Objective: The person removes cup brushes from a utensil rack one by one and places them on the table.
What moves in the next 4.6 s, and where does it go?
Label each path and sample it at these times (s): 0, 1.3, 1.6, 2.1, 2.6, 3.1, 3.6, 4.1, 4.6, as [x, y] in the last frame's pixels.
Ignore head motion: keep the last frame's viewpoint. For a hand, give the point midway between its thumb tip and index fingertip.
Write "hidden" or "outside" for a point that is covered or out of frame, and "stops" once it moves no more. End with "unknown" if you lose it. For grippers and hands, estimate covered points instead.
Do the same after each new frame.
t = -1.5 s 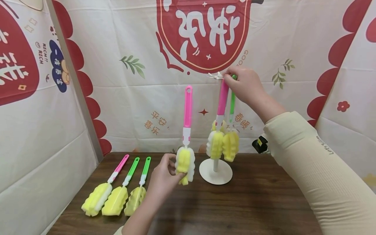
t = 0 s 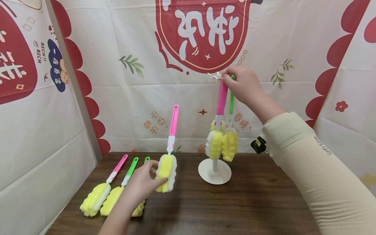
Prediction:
pink-handled sponge cup brush: [170, 153] [159, 177] [158, 178] [157, 180] [158, 185] [155, 186] [155, 185] [153, 186] [153, 188]
left hand: [170, 173] [159, 188] [159, 187] [159, 188] [160, 192] [158, 193] stops

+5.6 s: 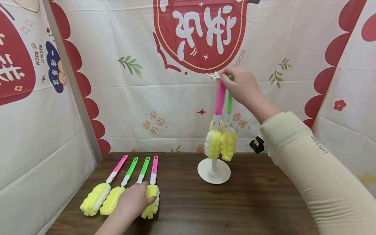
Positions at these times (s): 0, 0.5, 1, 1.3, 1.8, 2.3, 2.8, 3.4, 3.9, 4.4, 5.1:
left hand: [158, 193] [167, 184] [186, 170] [194, 163] [204, 151] [212, 144] [214, 139] [211, 142] [210, 145] [211, 148] [212, 150]
right hand: [228, 77] [227, 77] [226, 77] [225, 78] [226, 78] [228, 79] [228, 79] [228, 79] [229, 77] [232, 70] [228, 78]

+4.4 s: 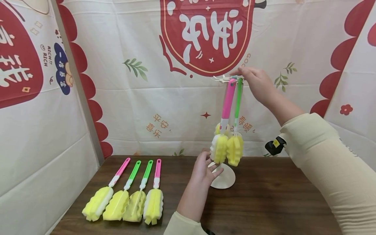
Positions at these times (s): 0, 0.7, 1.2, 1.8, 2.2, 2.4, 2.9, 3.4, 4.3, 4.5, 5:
pink-handled sponge cup brush: [224, 125] [224, 125] [224, 125] [224, 126] [221, 126] [220, 125] [218, 124] stops
green-handled sponge cup brush: [236, 125] [236, 125] [236, 125] [236, 127] [233, 127] [231, 127] [228, 126] stops
left hand: [217, 152] [217, 154] [218, 153] [219, 154] [218, 153] [216, 153] [213, 149] [207, 149] [210, 141] [213, 141] [215, 142]
right hand: [239, 73] [235, 81] [236, 80] [235, 81] [231, 81] [229, 81] [227, 80] [226, 80] [233, 79] stops

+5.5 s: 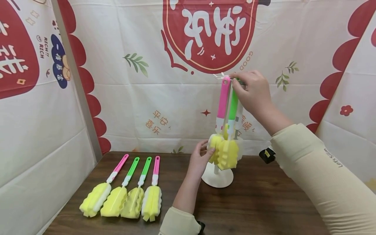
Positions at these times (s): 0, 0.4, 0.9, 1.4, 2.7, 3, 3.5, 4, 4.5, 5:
pink-handled sponge cup brush: [220, 125] [219, 125] [215, 125] [214, 125] [205, 125] [200, 123] [196, 124] [197, 131] [192, 144] [186, 156]
left hand: [218, 143] [217, 143] [211, 143] [210, 143] [203, 144] [200, 144] [197, 145] [198, 153] [194, 164] [186, 174]

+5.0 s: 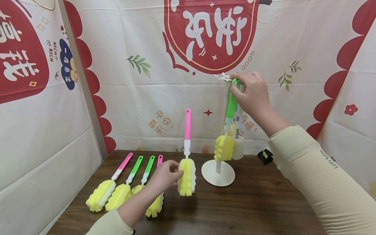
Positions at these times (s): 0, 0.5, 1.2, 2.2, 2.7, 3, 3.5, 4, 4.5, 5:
pink-handled sponge cup brush: [187, 155] [182, 163] [178, 179] [176, 185] [177, 187] stops
left hand: [188, 172] [183, 177] [179, 188] [176, 194] [176, 196] [175, 195] [175, 195] [177, 190] [184, 195] [181, 207]

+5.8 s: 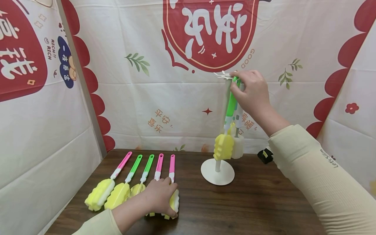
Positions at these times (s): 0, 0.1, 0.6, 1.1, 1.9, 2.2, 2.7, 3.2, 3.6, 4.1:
left hand: [183, 203] [183, 203] [188, 193] [198, 178] [214, 153] [217, 143] [224, 140] stops

